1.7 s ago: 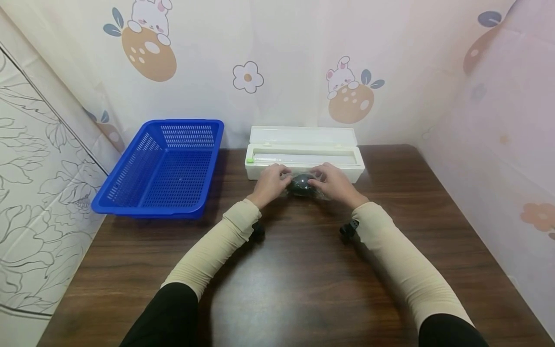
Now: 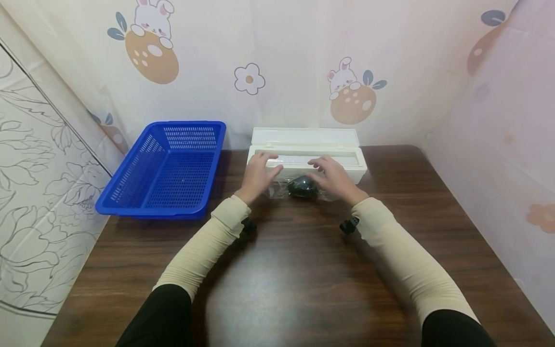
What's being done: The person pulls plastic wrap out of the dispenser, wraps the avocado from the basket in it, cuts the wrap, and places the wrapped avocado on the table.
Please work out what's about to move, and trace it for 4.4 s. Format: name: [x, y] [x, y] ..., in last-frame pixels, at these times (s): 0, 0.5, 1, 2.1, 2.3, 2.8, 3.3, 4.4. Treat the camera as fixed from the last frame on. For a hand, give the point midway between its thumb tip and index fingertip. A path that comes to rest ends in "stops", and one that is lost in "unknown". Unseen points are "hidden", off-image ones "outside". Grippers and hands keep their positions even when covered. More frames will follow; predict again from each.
left hand: [288, 161] [281, 158] [276, 157] [268, 160] stops
right hand: [316, 169] [314, 165] [311, 162] [300, 165] [299, 165] [298, 165] [293, 157] [270, 157]

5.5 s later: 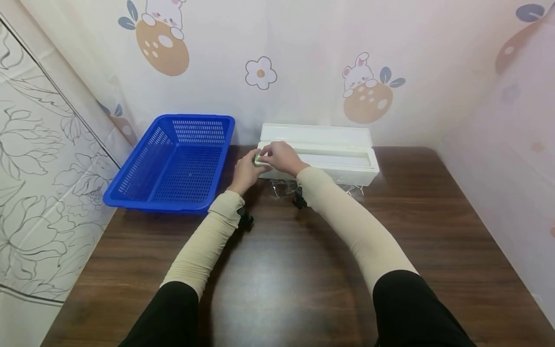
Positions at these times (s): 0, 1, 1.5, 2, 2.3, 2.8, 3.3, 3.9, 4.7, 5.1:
green slide cutter: [260, 159] [265, 159] [269, 161] [270, 161] [272, 161] [273, 160] [270, 160] [284, 160] [294, 162] [296, 162]
right hand: [267, 158] [271, 160] [276, 160] [277, 160] [279, 160] [280, 160] [277, 160] [292, 159] [302, 161] [305, 161]

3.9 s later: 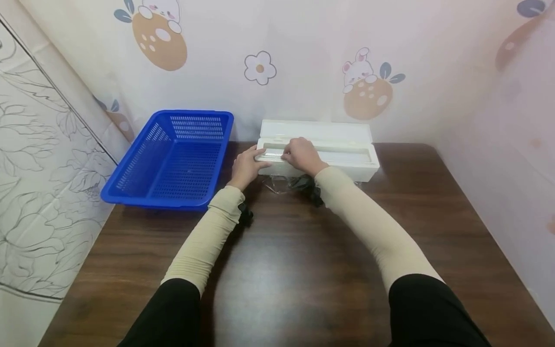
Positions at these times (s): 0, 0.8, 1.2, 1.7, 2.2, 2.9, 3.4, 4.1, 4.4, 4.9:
green slide cutter: [284, 157] [293, 159] [295, 158] [321, 159] [363, 162] [366, 161] [366, 161] [371, 162] [371, 162] hidden
right hand: [292, 156] [302, 158] [304, 158] [334, 158] [375, 161] [379, 163] [382, 164] [383, 161] [384, 161] [371, 159]

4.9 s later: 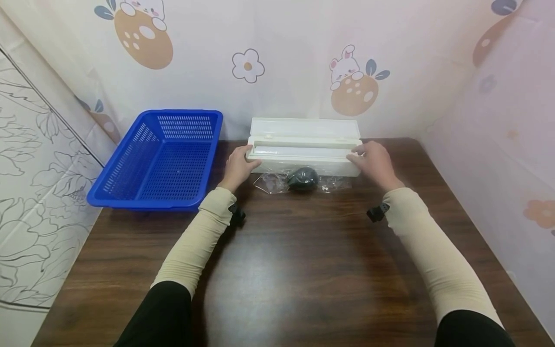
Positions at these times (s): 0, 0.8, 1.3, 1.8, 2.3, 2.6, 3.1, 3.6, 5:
right hand: [359, 154] [351, 171] [349, 177] [352, 176] [349, 169] [344, 167] [336, 168] [321, 174] [317, 182]

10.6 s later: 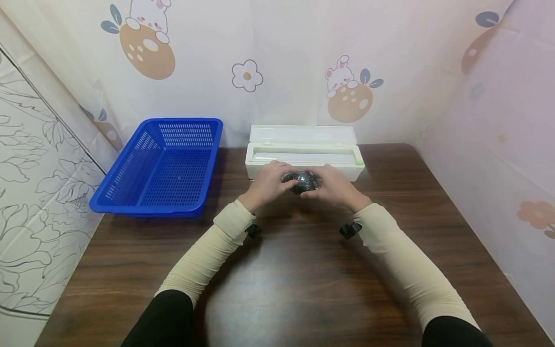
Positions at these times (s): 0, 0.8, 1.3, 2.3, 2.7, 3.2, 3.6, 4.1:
dark green avocado: [302, 181] [305, 174] [306, 169] [302, 172] [300, 172] [298, 173] stops
right hand: [310, 184] [313, 175] [316, 172] [312, 174] [310, 176] [308, 177] stops

